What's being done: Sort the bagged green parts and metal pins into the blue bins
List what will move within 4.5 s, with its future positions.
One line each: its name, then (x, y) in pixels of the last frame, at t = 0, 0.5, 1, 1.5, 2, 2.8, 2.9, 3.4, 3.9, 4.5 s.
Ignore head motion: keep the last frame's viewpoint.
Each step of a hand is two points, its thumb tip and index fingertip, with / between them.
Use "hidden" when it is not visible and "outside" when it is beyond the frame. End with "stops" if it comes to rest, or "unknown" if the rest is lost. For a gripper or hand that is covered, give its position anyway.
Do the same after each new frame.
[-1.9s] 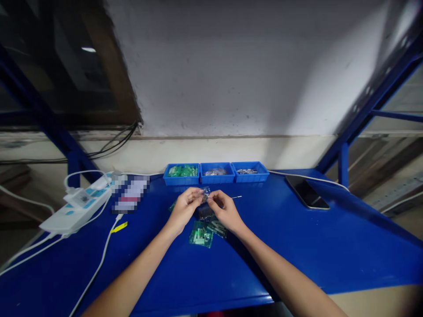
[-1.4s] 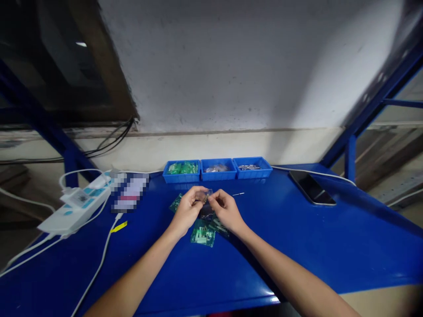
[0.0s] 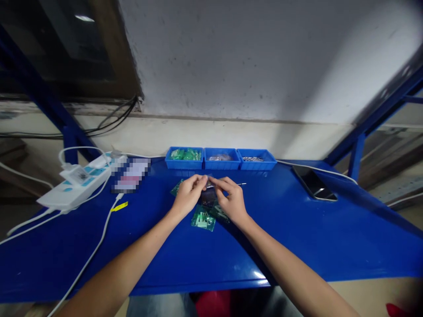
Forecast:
left hand: (205, 179)/(207, 188) (212, 190)/(218, 191) (207, 179)/(207, 182) (210, 190)/(216, 186) (207, 178)/(212, 189) (208, 182)/(207, 174) (207, 181)/(205, 174) (207, 182)/(207, 183) (206, 179)/(210, 179) (210, 184)/(209, 186)
right hand: (219, 187)/(208, 181) (219, 179)/(217, 180) (214, 188)/(207, 187) (217, 181)/(214, 181) (218, 188)/(212, 186) (222, 185)/(219, 179) (222, 185)/(220, 178) (223, 178)/(216, 184) (221, 187)/(222, 180) (213, 192)/(212, 183)

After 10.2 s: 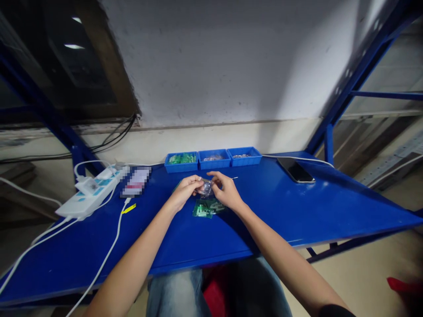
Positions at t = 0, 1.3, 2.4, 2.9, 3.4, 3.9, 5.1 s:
small clear plastic bag of metal pins: (206, 188) (205, 181) (206, 185) (250, 145) hidden hidden hidden
small bag of green parts: (175, 190) (175, 190) (175, 190) (180, 189) (185, 189) (186, 183) (189, 178)
left hand: (204, 183)/(202, 186) (200, 182)/(204, 180) (204, 177)/(206, 180) (191, 176)/(191, 181) (188, 186)/(182, 181) (190, 178)/(184, 173) (191, 179)/(183, 167)
right hand: (214, 184)/(206, 176) (209, 178)/(209, 185) (209, 181)/(209, 181) (257, 153)/(256, 148) (222, 170)/(227, 156) (222, 174)/(220, 176) (201, 182)/(200, 176)

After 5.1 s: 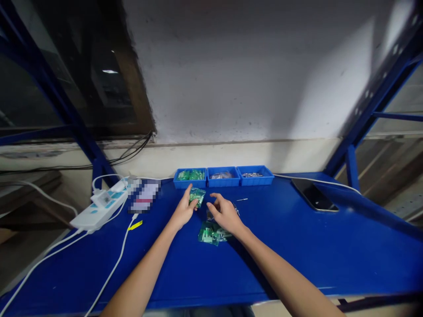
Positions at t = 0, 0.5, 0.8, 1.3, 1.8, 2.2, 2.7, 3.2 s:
small bag of green parts: (197, 196) (207, 200) (210, 203) (210, 198) (209, 197) (214, 199) (209, 200) (216, 199)
left hand: (198, 198)/(192, 184) (210, 206)/(206, 187) (213, 209)/(207, 187) (208, 203)/(198, 182) (200, 199)/(202, 197) (204, 197)/(207, 191) (204, 198)/(203, 197) (208, 201)/(213, 200)
right hand: (209, 203)/(209, 195) (214, 198)/(216, 204) (214, 197)/(215, 201) (214, 195)/(218, 199) (216, 195)/(220, 200) (215, 196)/(217, 192) (218, 206)/(208, 204) (219, 190)/(213, 205)

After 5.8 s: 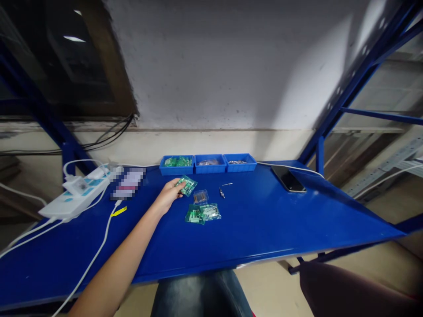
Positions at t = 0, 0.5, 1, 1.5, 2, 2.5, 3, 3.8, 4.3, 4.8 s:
small bag of green parts: (187, 186) (186, 186) (184, 179) (195, 183) (191, 188) (200, 183) (191, 186) (194, 186) (199, 184) (192, 187)
left hand: (188, 182)/(187, 183) (187, 183)/(186, 183) (184, 182)/(181, 181) (183, 186)/(190, 184) (190, 184)/(188, 176) (199, 193)/(201, 191) (192, 186)/(191, 186) (185, 180)/(193, 188) (193, 189)/(197, 188) (188, 182)/(193, 187)

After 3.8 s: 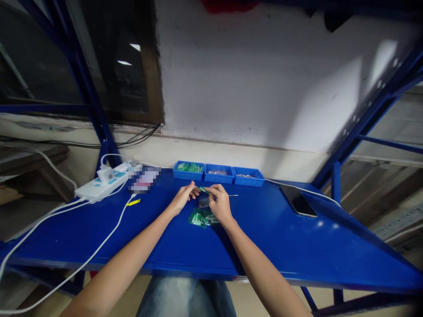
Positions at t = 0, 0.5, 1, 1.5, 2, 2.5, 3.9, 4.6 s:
small bag of green parts: (202, 189) (207, 188) (200, 190) (211, 188) (204, 193) (202, 191) (200, 193) (209, 188)
left hand: (195, 182)/(200, 192) (201, 192)/(204, 192) (197, 185)/(200, 191) (203, 198)/(212, 194) (197, 187)/(198, 197) (201, 192)/(202, 192) (197, 186)/(199, 196) (201, 196)/(207, 192)

